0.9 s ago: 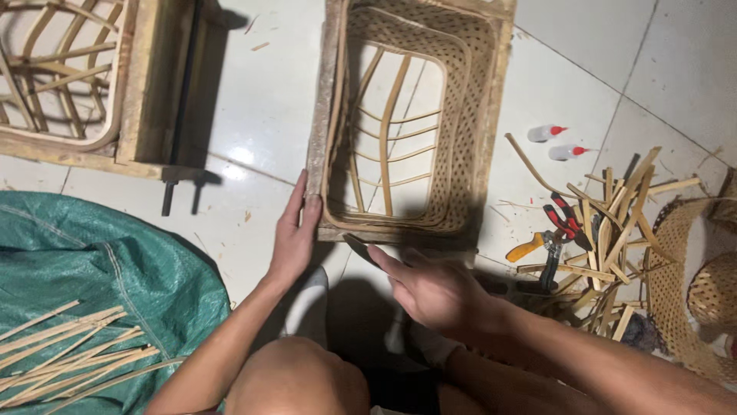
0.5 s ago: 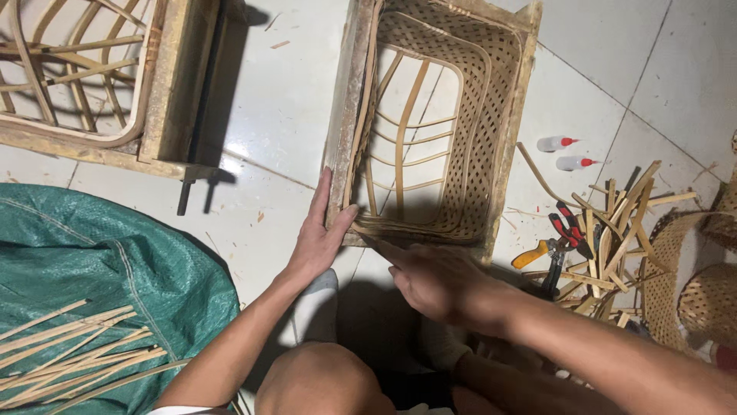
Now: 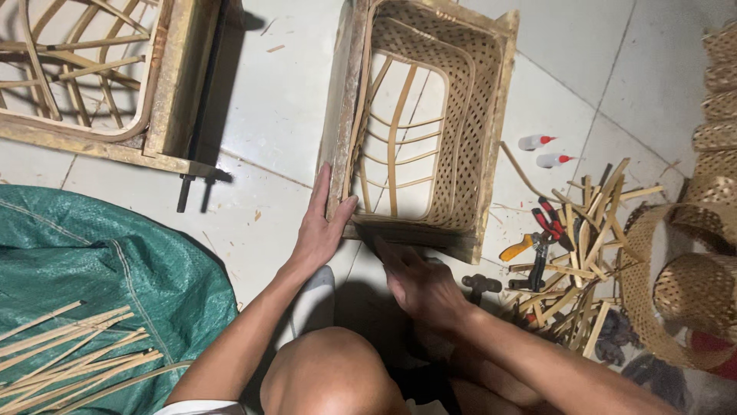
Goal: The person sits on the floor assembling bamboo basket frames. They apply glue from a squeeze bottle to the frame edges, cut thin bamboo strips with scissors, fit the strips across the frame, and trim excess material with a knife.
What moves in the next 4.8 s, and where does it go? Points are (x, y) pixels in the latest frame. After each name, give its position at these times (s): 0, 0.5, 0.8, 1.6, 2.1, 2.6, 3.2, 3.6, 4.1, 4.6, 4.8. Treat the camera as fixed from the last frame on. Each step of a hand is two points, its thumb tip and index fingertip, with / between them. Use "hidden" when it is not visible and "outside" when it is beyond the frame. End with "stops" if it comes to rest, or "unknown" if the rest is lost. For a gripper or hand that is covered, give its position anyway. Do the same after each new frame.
knife with long wooden handle: (424, 288) (488, 82) (444, 41) outside outside outside (592, 66) (585, 31) (577, 40) outside outside
left hand: (355, 195)/(325, 159) (365, 170)/(346, 123) (370, 167)/(316, 121) (375, 161)/(324, 126) (351, 99)/(320, 59) (352, 105)/(323, 56) (395, 70)/outside (460, 53)/(417, 12) (458, 49)/(420, 17) (374, 89)/(321, 43) (364, 96)/(320, 53)
right hand: (389, 275)/(378, 236) (433, 114)/(416, 89) (397, 86)/(411, 79) outside outside outside (546, 51)/(542, 60) (530, 39)/(524, 49) (526, 46)/(522, 51) outside/(447, 6) outside/(441, 2)

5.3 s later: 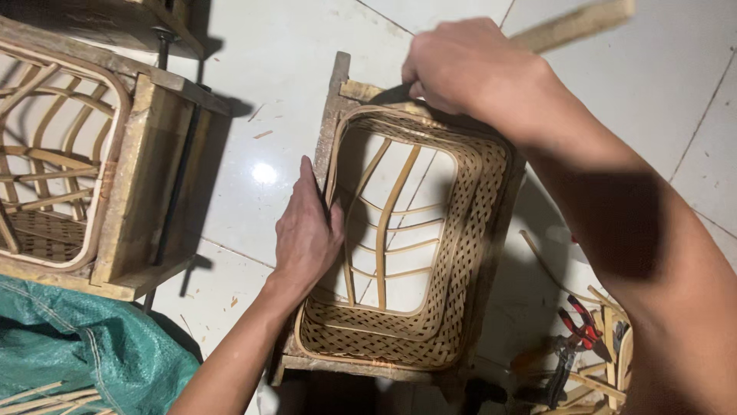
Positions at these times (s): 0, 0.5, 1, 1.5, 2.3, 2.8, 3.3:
knife with long wooden handle: (497, 52) (521, 78) (518, 411) (507, 391) (520, 367) (534, 328) (517, 331)
left hand: (331, 206)/(299, 158) (332, 205)/(302, 160) (447, 385)/(438, 334) (376, 353)/(413, 337) (449, 311)/(435, 273) (480, 305)/(460, 259) (485, 315)/(474, 252)
right hand: (415, 88)/(410, 81) (462, 72)/(454, 59) (500, 398)/(505, 376) (492, 369)/(484, 374) (510, 319)/(497, 311) (509, 274)/(510, 295) (501, 282)/(499, 295)

